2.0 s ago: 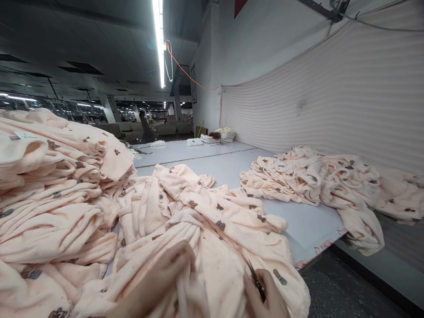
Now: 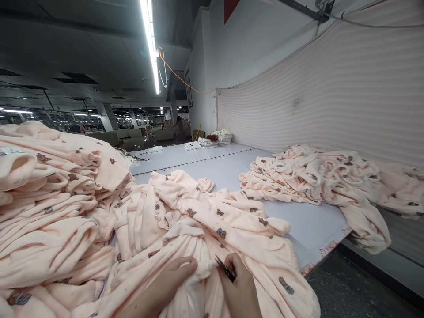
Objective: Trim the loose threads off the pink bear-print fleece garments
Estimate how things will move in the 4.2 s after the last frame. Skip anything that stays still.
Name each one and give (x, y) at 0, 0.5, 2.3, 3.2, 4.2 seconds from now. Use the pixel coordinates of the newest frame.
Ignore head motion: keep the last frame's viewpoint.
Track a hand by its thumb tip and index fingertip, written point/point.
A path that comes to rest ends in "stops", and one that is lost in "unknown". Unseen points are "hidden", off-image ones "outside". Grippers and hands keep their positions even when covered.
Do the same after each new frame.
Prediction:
black thread snips: (225, 269) (213, 278) (232, 212) hidden (201, 301)
pink bear-print fleece garment: (189, 269) (184, 269) (192, 233) (169, 273) (158, 281)
left hand: (198, 260)/(202, 269) (197, 259)/(205, 270) (188, 215)/(191, 213) (158, 295)/(159, 289) (170, 314)/(174, 293)
right hand: (220, 265)/(225, 273) (210, 277)/(208, 265) (230, 210)/(226, 206) (195, 290)/(191, 308) (201, 307)/(196, 287)

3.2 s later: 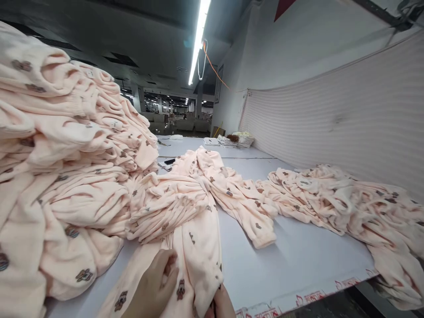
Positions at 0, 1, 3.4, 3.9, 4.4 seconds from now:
black thread snips: hidden (214, 285) (225, 286) (213, 285) (221, 280)
left hand: (175, 267)/(177, 262) (189, 286)/(192, 270) unknown
right hand: (206, 274)/(199, 288) (213, 291)/(211, 272) (224, 287)/(217, 280) (210, 286)/(209, 273) (214, 281)/(213, 267)

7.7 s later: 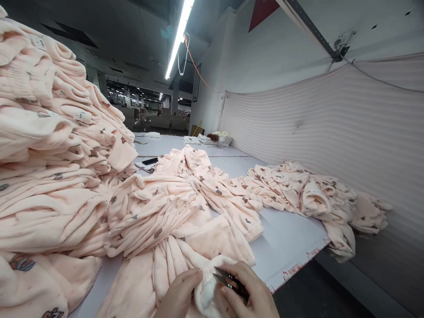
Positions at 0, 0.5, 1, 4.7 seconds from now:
black thread snips: (231, 282) (236, 278) (244, 277) (248, 277)
pink bear-print fleece garment: (192, 258) (194, 260) (197, 263) (209, 258)
left hand: (203, 270)/(208, 278) (214, 273)/(224, 270) (221, 261)/(227, 248) (229, 280)/(239, 278)
right hand: (225, 285)/(220, 271) (231, 283)/(225, 270) (236, 287)/(232, 273) (243, 279)/(240, 257)

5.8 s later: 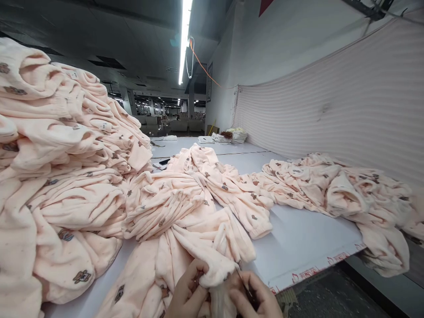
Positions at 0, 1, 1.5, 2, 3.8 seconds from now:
black thread snips: hidden (211, 265) (223, 257) (198, 276) (195, 265)
pink bear-print fleece garment: (195, 252) (182, 249) (184, 249) (180, 249) (178, 249)
left hand: (212, 278)/(212, 281) (199, 284)/(194, 267) (174, 284)/(176, 271) (173, 280)/(175, 268) (181, 258)/(188, 265)

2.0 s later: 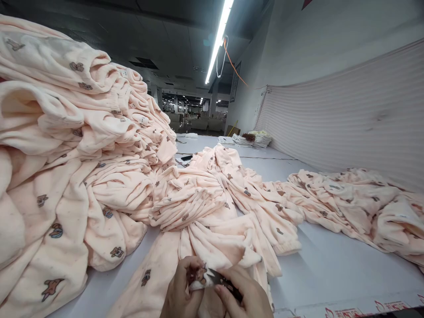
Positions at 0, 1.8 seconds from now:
black thread snips: (223, 283) (220, 271)
left hand: (197, 279)/(200, 268) (208, 260)/(215, 269)
right hand: (221, 282)/(215, 275) (224, 274)/(220, 267)

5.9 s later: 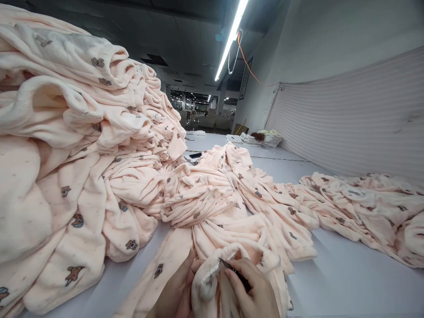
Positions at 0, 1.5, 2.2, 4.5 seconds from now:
black thread snips: (235, 273) (230, 240) (211, 262) (214, 269)
pink bear-print fleece garment: (211, 249) (193, 249) (195, 247) (197, 246)
left hand: (201, 251)/(223, 263) (149, 305)/(156, 290) (194, 288)/(186, 273) (187, 269)/(192, 273)
right hand: (227, 275)/(222, 268) (227, 242)/(224, 238) (200, 262)/(200, 257) (216, 272)/(207, 263)

